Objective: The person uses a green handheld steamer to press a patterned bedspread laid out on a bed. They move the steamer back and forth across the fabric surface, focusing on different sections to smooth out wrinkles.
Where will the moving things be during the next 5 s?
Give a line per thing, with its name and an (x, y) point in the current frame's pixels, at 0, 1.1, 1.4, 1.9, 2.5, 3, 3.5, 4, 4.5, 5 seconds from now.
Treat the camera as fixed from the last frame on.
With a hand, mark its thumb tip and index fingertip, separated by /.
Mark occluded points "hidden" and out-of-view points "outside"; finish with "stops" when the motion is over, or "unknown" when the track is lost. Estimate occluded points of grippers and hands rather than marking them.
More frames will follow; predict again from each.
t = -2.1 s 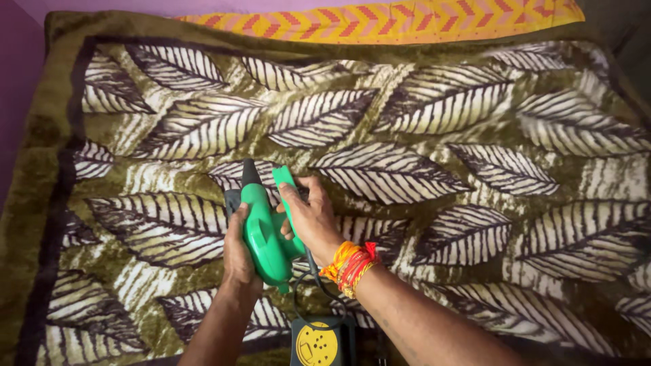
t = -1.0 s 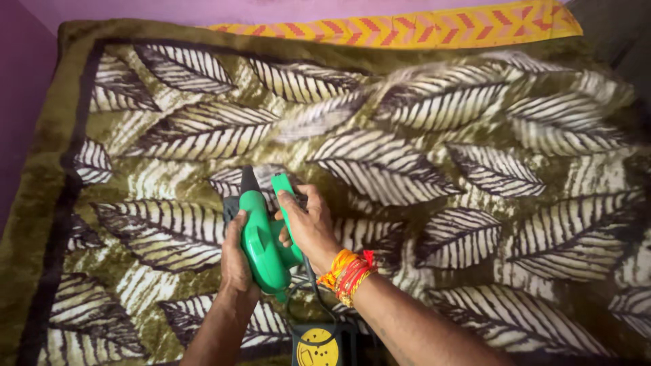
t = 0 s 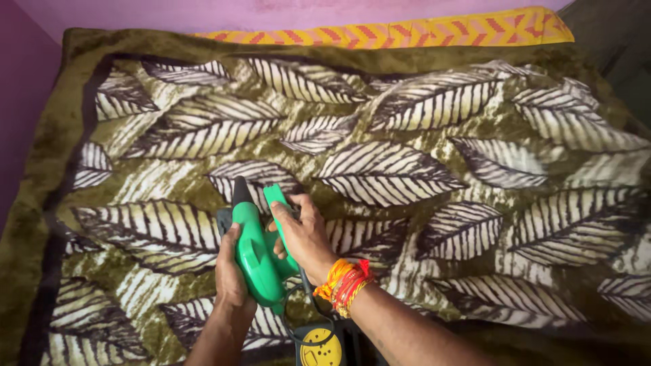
green handheld blower with black nozzle: (260, 247) (264, 241) (264, 239) (266, 234) (266, 234) (266, 231) (263, 230) (264, 226) (260, 225) (258, 227)
left hand: (232, 227)/(257, 227) (238, 222)/(259, 222) (240, 218)/(262, 222) (243, 210)/(276, 215) (244, 211)/(265, 216) (243, 209)/(262, 215) (241, 207)/(261, 214) stops
right hand: (274, 205)/(281, 201) (279, 199)/(287, 198) (282, 198)/(289, 195) (284, 194)/(290, 193) (286, 195)/(294, 195) (286, 192)/(293, 193) (283, 192)/(290, 195) stops

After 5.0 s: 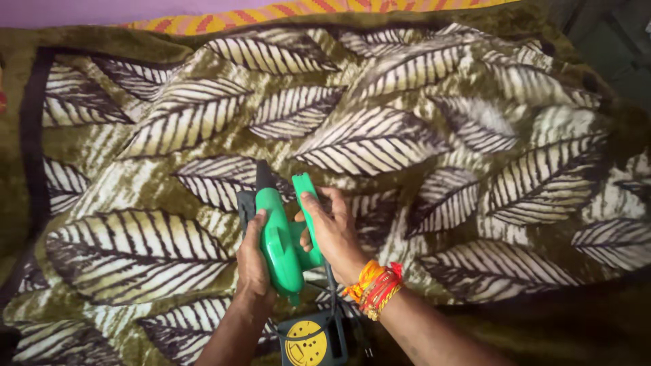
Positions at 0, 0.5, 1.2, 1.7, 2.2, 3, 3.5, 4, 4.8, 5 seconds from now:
green handheld blower with black nozzle: (282, 235) (281, 238) (284, 241) (288, 244) (290, 246) (290, 248) stops
left hand: (258, 212)/(278, 217) (255, 218)/(277, 222) (255, 225)/(275, 224) (256, 230)/(281, 226) (258, 233)/(287, 229) (255, 238)/(278, 231) stops
right hand: (305, 196)/(307, 192) (303, 198)/(307, 194) (302, 199)/(300, 197) (302, 198)/(300, 196) (299, 199)/(297, 197) (299, 202)/(298, 198) (294, 201)/(294, 198) (296, 201)/(295, 198) (299, 203)/(297, 201) (299, 209)/(297, 204)

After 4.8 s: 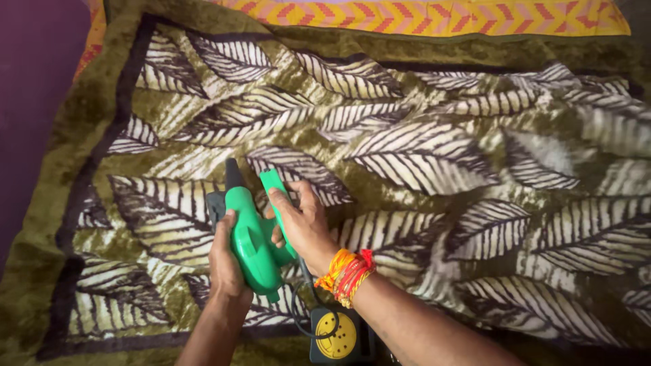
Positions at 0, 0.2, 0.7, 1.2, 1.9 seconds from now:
right hand: (273, 191)/(278, 190) (272, 196)/(277, 193) (276, 206)/(285, 198) stops

